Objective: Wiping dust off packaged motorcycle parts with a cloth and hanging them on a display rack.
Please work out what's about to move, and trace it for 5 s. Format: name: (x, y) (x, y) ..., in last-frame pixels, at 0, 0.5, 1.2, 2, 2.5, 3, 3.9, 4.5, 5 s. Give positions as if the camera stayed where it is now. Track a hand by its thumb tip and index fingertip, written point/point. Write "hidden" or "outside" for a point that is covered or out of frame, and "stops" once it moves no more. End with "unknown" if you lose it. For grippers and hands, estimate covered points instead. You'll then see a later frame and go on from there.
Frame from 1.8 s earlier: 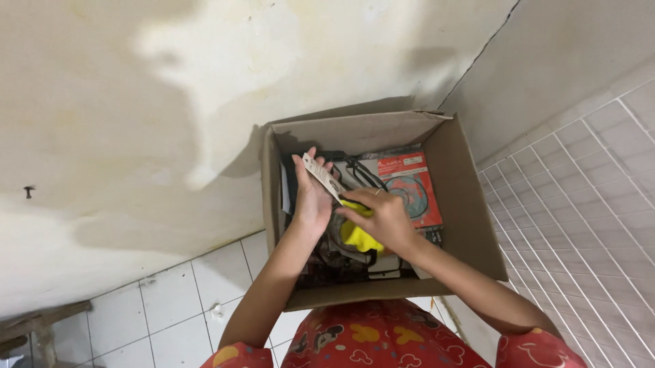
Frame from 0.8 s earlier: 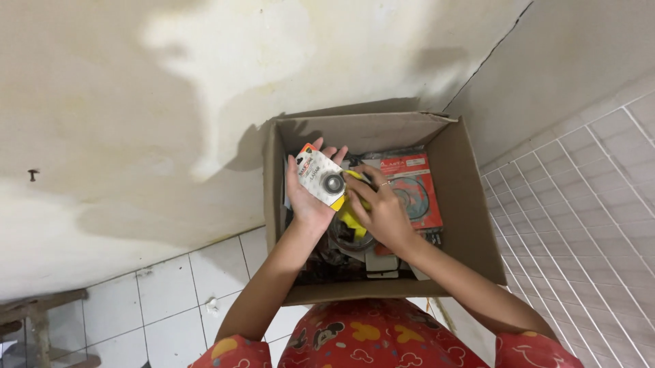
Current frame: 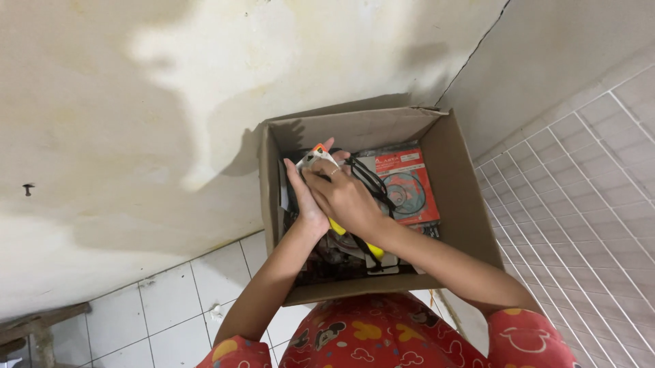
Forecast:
white and yellow carded bearing pack: (316, 163) (309, 171) (305, 176) (312, 176) (330, 188) (324, 174) (549, 308) outside outside
yellow and black cloth: (351, 233) (349, 226) (346, 219) (350, 218) (358, 212) (352, 247) (524, 340) outside outside
left hand: (282, 161)/(330, 141) (287, 156)/(321, 140) (286, 157)/(319, 135) (292, 163)/(327, 140) (310, 156)/(350, 151) (288, 154)/(323, 141) (493, 305)/(509, 286) outside outside
right hand: (311, 187)/(303, 177) (326, 169)/(318, 159) (309, 171)/(304, 166) (327, 174)/(325, 169) (344, 189)/(324, 190) (338, 224)/(331, 220) (568, 347)/(548, 344) outside outside

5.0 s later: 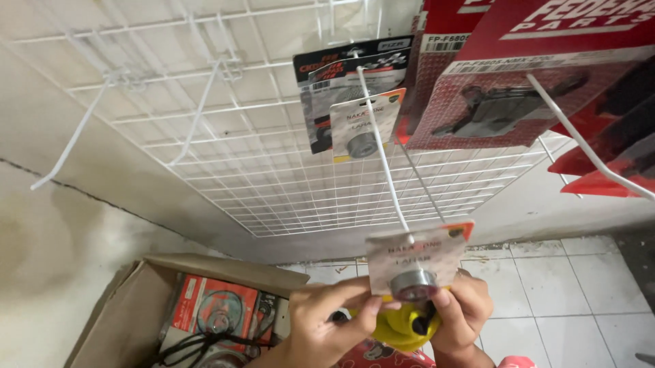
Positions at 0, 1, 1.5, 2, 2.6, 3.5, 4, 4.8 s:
white and yellow carded bearing pack: (414, 268) (367, 168) hidden hidden hidden hidden hidden hidden
yellow and black cloth: (399, 324) (346, 294) (288, 343) outside (245, 338) outside (269, 346) outside
round clear plastic package: (220, 360) (220, 360) (220, 360) (220, 360) (220, 360) outside outside outside
black cord: (194, 346) (194, 346) (194, 346) (194, 346) outside (182, 358) (203, 345) (199, 357)
left hand: (381, 304)/(379, 284) (323, 242)/(307, 213) unknown
right hand: (438, 297)/(426, 305) (375, 221)/(359, 198) (295, 281)/(277, 235) outside (204, 352)/(212, 329) outside outside outside

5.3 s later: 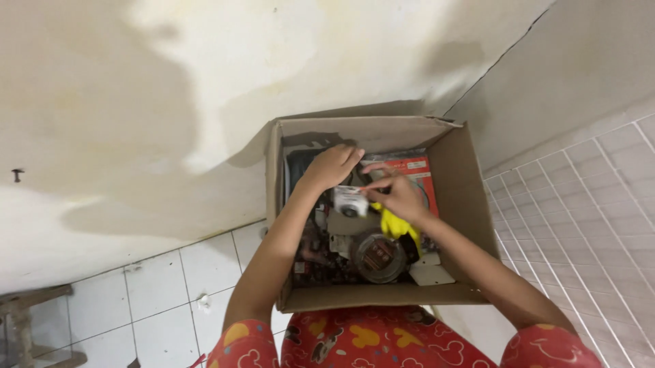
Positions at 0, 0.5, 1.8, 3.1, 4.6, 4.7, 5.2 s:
white and yellow carded bearing pack: (350, 201) (396, 166) (372, 163) (361, 182) (365, 172) (362, 169) (351, 169)
yellow and black cloth: (398, 226) (430, 193) (400, 198) (398, 203) (378, 193) (371, 202) (372, 216)
left hand: (362, 152)/(357, 154) (385, 170)/(390, 159) (357, 142)/(373, 149) (335, 149)/(363, 149) (360, 141)/(365, 142) (349, 149)/(365, 137) (320, 147)/(350, 137)
right hand: (364, 195)/(361, 189) (445, 145)/(452, 136) (400, 190)/(384, 164) (398, 194)/(366, 165) (389, 203)/(357, 176) (386, 210)/(353, 182) (392, 220)/(350, 197)

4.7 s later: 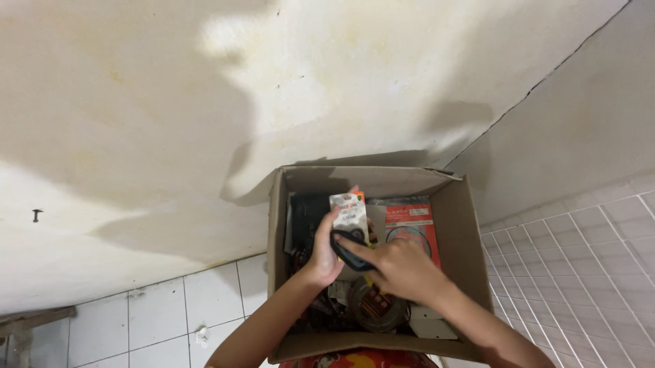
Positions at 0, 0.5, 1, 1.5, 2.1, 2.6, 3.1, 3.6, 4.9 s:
white and yellow carded bearing pack: (350, 225) (340, 222) (345, 225) (337, 223) (341, 225) (341, 226) (339, 225) (331, 222) (329, 211)
yellow and black cloth: (358, 258) (358, 272) (386, 278) (405, 274) (366, 252) (364, 259) (368, 251) (360, 252) (363, 244)
left hand: (336, 206)/(355, 191) (311, 200)/(342, 189) (319, 201)/(350, 191) (311, 199)/(339, 186) (316, 203)/(346, 187) (318, 205)/(346, 192) (311, 203)/(345, 190) (303, 203)/(330, 186) (295, 196)/(334, 180)
right hand: (373, 266)/(341, 236) (378, 277)/(337, 251) (388, 270)/(347, 252) (404, 264)/(364, 238) (375, 258)/(345, 228) (371, 265)/(343, 233) (372, 256)/(350, 218) (359, 261)/(350, 223) (359, 244)/(343, 211)

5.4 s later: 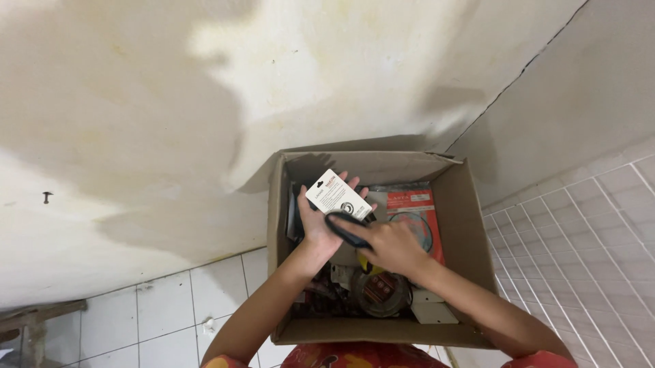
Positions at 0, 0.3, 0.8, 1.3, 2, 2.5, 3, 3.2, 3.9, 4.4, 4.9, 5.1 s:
white and yellow carded bearing pack: (337, 199) (341, 202) (346, 209) (348, 212) (351, 209) (352, 213) (345, 203) (343, 205) (338, 206) (334, 208) (328, 207) (335, 211)
yellow and black cloth: (360, 245) (360, 242) (371, 239) (370, 241) (362, 241) (369, 237) (367, 256) (386, 251) (392, 259) (391, 269) (395, 260) (391, 270)
left hand: (300, 184)/(342, 171) (312, 186)/(346, 174) (326, 187)/(359, 180) (333, 187)/(364, 182) (335, 189)/(366, 184) (337, 184)/(369, 184) (316, 184)/(353, 176) (315, 182)/(352, 173) (308, 188)/(343, 176) (303, 193)/(336, 178) (298, 195)/(330, 177) (306, 194)/(340, 182)
right hand: (363, 245)/(340, 215) (361, 243)/(340, 211) (364, 236)/(352, 196) (359, 236)/(347, 195) (358, 241)/(343, 203) (363, 230)/(354, 190) (362, 247)/(340, 211) (370, 234)/(350, 195) (377, 248)/(346, 214) (378, 253)/(347, 220) (381, 246)/(350, 215) (376, 252)/(345, 221)

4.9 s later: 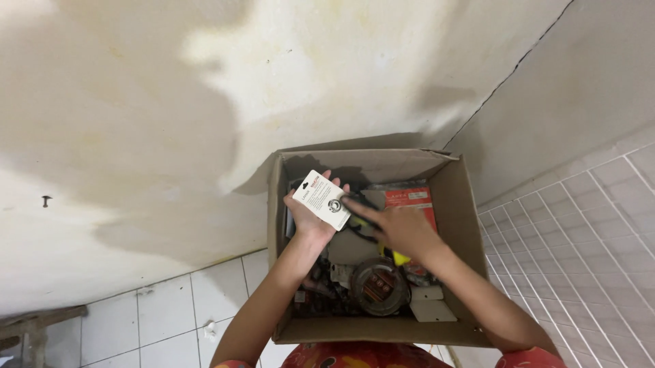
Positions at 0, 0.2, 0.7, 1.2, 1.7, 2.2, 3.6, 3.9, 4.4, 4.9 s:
white and yellow carded bearing pack: (323, 199) (331, 203) (338, 205) (337, 200) (334, 197) (338, 199) (325, 188) (318, 189) (337, 186) (338, 198)
yellow and black cloth: (390, 248) (386, 259) (390, 256) (379, 263) (375, 263) (371, 257) (357, 208) (356, 229) (355, 237) (384, 248)
left hand: (294, 187)/(325, 170) (301, 187)/(335, 174) (314, 184)/(350, 177) (311, 180)/(349, 175) (311, 181)/(347, 175) (317, 178)/(351, 177) (287, 169)/(326, 162) (275, 179)/(321, 165) (300, 168)/(351, 163) (314, 168)/(359, 176)
right hand: (376, 236)/(345, 206) (371, 242)/(340, 211) (373, 238)/(348, 201) (369, 252)/(338, 218) (360, 247)/(334, 210) (356, 238)/(334, 200) (358, 211)/(348, 182) (353, 224)/(343, 199) (349, 228)/(328, 197) (366, 223)/(343, 190)

